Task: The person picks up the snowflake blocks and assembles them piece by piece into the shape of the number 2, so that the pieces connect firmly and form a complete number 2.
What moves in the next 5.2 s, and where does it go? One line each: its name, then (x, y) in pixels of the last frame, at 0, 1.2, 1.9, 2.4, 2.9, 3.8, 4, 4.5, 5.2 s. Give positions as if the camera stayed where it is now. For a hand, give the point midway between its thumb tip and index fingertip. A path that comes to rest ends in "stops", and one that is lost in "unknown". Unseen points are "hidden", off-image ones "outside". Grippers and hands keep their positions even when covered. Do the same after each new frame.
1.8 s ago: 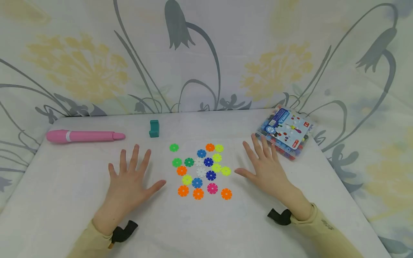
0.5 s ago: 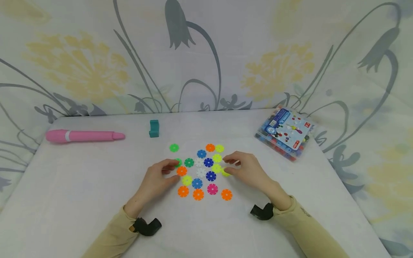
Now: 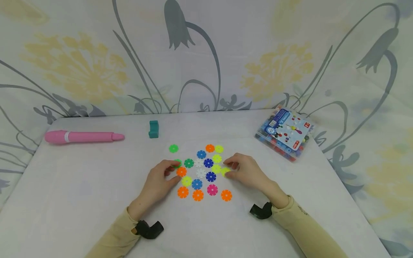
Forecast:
orange snowflake block: (181, 172) (181, 173) (181, 174) (181, 174) (180, 172) (188, 159) stops
yellow snowflake block: (225, 171) (226, 171) (226, 171) (226, 171) (223, 168) (203, 154) (202, 155) (200, 158) (200, 158)
left hand: (182, 171) (185, 172) (184, 174) (186, 173) (184, 171) (193, 159) stops
right hand: (226, 169) (226, 172) (226, 172) (226, 171) (225, 168) (208, 154) (207, 156) stops

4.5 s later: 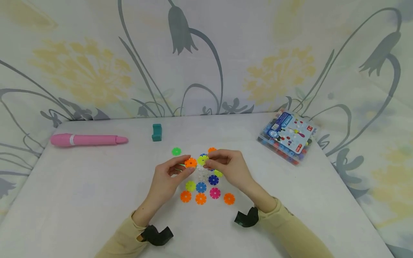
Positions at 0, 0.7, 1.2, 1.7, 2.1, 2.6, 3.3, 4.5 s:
right hand: (208, 160) (208, 161) (208, 161) (207, 163) (207, 164) (207, 165) (205, 168) (219, 154)

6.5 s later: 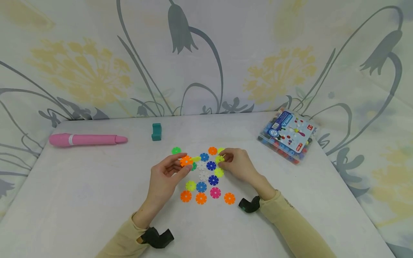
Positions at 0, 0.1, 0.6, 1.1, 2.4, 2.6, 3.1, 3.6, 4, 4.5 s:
orange snowflake block: (186, 161) (186, 161) (186, 162) (187, 162) (189, 164) (189, 165) (189, 165) (188, 164) (189, 166) (189, 171)
yellow snowflake block: (219, 159) (218, 157) (211, 158) (209, 158) (207, 161) (208, 162) (207, 162) stops
left hand: (191, 161) (191, 161) (192, 161) (192, 162) (194, 164) (194, 164) (194, 164) (194, 164) (194, 165) (198, 168)
right hand: (220, 160) (218, 158) (211, 157) (211, 156) (208, 160) stops

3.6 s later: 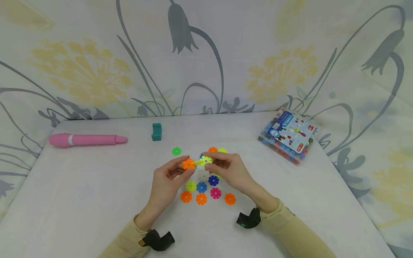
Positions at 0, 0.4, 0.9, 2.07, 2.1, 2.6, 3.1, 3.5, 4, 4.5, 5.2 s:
orange snowflake block: (188, 164) (189, 166) (190, 171) (182, 179) (182, 179) (179, 178) (176, 175) stops
yellow snowflake block: (197, 163) (198, 162) (197, 166) (188, 175) (188, 175) (186, 173) (183, 169) stops
yellow snowflake block: (206, 161) (205, 159) (204, 162) (196, 170) (196, 170) (194, 168) (190, 165) stops
right hand: (207, 161) (207, 159) (207, 161) (201, 167) (201, 167) (205, 163) (217, 165) (220, 169) stops

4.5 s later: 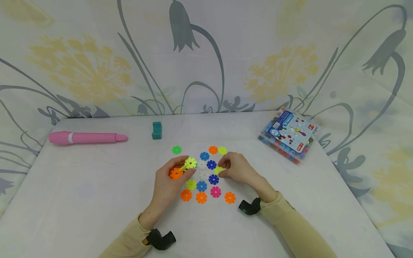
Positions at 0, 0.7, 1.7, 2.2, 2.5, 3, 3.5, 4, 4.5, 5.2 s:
yellow snowflake block: (219, 171) (218, 169) (205, 165) (203, 167) stops
right hand: (220, 170) (219, 168) (209, 166) (207, 168) (207, 168) (205, 169) (204, 171) stops

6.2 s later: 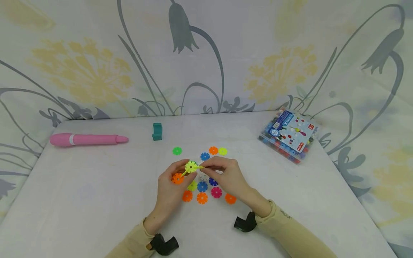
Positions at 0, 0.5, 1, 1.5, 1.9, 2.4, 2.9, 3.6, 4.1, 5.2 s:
dark blue snowflake block: (214, 182) (214, 182) (214, 182) (214, 182) (214, 182) (214, 180) (214, 175) (207, 165) stops
right hand: (202, 170) (206, 168) (212, 171) (213, 178) (213, 180) (214, 181) (214, 176) (211, 163) stops

